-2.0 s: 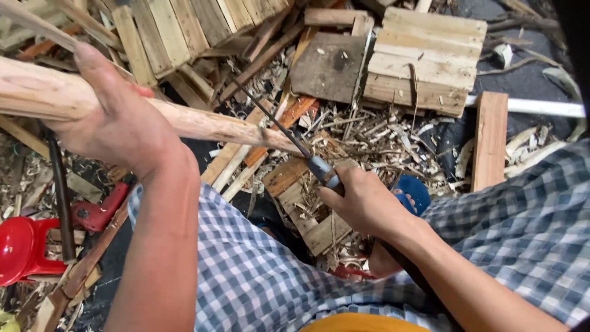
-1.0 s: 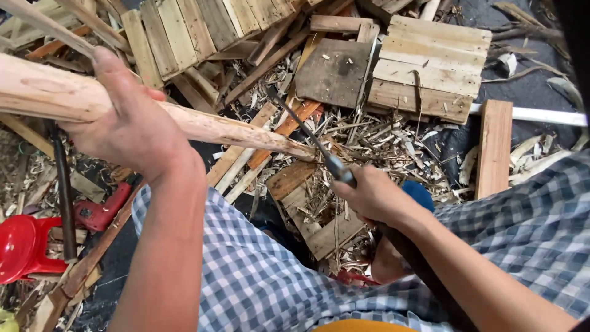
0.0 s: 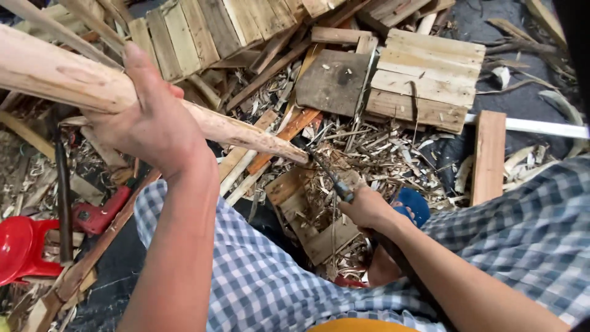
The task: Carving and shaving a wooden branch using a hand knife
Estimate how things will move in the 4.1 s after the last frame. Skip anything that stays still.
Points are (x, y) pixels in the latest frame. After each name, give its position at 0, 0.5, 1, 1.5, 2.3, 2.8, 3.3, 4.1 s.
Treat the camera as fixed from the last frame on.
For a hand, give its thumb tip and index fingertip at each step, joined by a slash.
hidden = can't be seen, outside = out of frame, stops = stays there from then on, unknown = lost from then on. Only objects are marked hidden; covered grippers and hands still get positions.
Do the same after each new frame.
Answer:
peeled wooden branch: (180, 113) (156, 112) (151, 98) (170, 98) (163, 131) (164, 139) (162, 131) (155, 140)
long-handled curved knife: (364, 210) (365, 210) (369, 206) (369, 210) (349, 209) (344, 209) (349, 206) (349, 204)
left hand: (133, 51)/(103, 59) (101, 49)/(81, 71) (116, 67)/(88, 55) (138, 36)/(129, 40) (86, 75)/(69, 73) (79, 86)/(51, 87) (69, 76)/(41, 75) (119, 110)/(101, 103)
right hand: (344, 206)/(356, 210) (344, 206)/(355, 207) (343, 188)/(347, 201) (340, 197)/(351, 211) (332, 202)/(340, 214) (329, 207)/(335, 216) (332, 202)/(340, 205) (334, 199)/(343, 205)

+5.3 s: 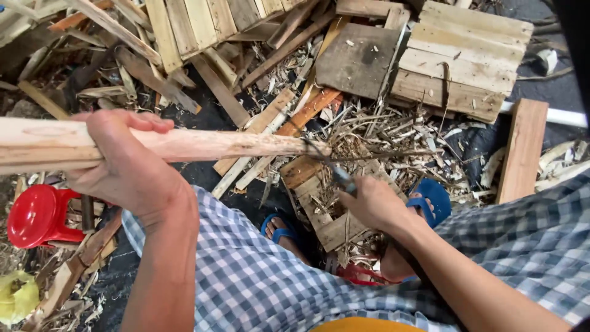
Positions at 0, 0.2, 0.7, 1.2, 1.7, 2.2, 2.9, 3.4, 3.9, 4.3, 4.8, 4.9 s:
peeled wooden branch: (161, 145) (166, 144) (170, 139) (175, 137) (173, 134) (173, 103) (183, 78) (190, 60) (235, 67) (188, 101) (175, 117) (177, 121)
long-handled curved knife: (364, 203) (371, 206) (378, 207) (381, 208) (383, 208) (387, 208) (388, 210) (400, 188) (437, 190) (369, 208) (376, 208) (344, 205)
left hand: (117, 113)/(100, 109) (127, 110)/(102, 104) (131, 111)/(134, 118) (114, 99)/(54, 108) (110, 92)/(62, 95) (118, 49)/(92, 52) unknown
right hand: (347, 195)/(355, 202) (352, 198)/(366, 203) (364, 201)/(375, 209) (363, 199)/(374, 207) (363, 199)/(375, 205) (359, 183)/(360, 195) (361, 186)/(359, 199) (373, 171)/(377, 183) (402, 175)/(407, 191) (342, 209)/(350, 212) (356, 204)/(358, 208) (322, 206)/(334, 214)

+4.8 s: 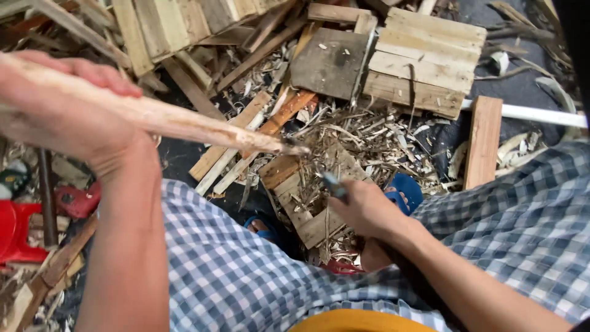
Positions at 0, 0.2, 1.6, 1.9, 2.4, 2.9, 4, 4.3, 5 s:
long-handled curved knife: (354, 205) (323, 202) (341, 207) (365, 215) (324, 199) (324, 200) (337, 200) (353, 208) (334, 205)
left hand: outside/(55, 70) outside/(63, 81) (16, 66)/(77, 69) (18, 64)/(85, 76) (18, 51)/(84, 81) outside/(64, 78) (14, 45)/(72, 60) (20, 54)/(49, 42) (28, 44)/(63, 65)
right hand: (335, 202)/(338, 206) (302, 204)/(314, 211) (321, 209)/(328, 216) (341, 208)/(349, 214) (303, 196)/(310, 202) (305, 197)/(310, 205) (317, 196)/(320, 199) (334, 200)/(338, 209) (314, 205)/(323, 211)

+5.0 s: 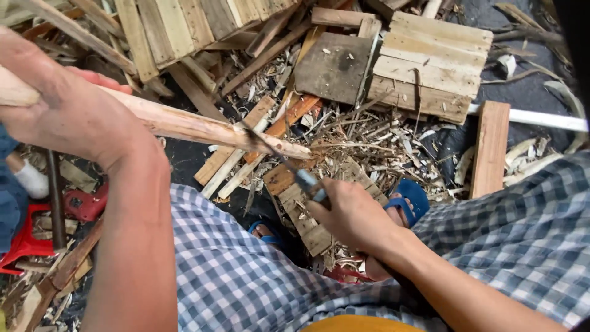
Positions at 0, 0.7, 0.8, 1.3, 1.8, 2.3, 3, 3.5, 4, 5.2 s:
peeled wooden branch: (155, 118) (150, 122) (149, 123) (149, 117) (145, 127) (137, 132) (145, 126) (148, 120) (149, 117) (140, 149)
long-handled curved knife: (336, 207) (336, 206) (326, 207) (334, 205) (341, 205) (356, 207) (366, 213) (365, 213) (363, 214) (363, 208)
left hand: (6, 47)/(48, 68) outside/(24, 67) outside/(9, 70) outside/(47, 66) (22, 69)/(16, 82) (26, 87)/(21, 84) (51, 66)/(72, 84) (83, 71)/(85, 80) (89, 65)/(101, 78) (8, 110)/outside
right hand: (314, 207)/(324, 213) (315, 204)/(322, 208) (311, 206)/(314, 208) (316, 206)/(321, 209) (324, 200)/(327, 203) (339, 204)/(346, 206) (344, 203)/(350, 206) (342, 203)/(349, 208) (346, 207)/(354, 216) (338, 196)/(345, 207)

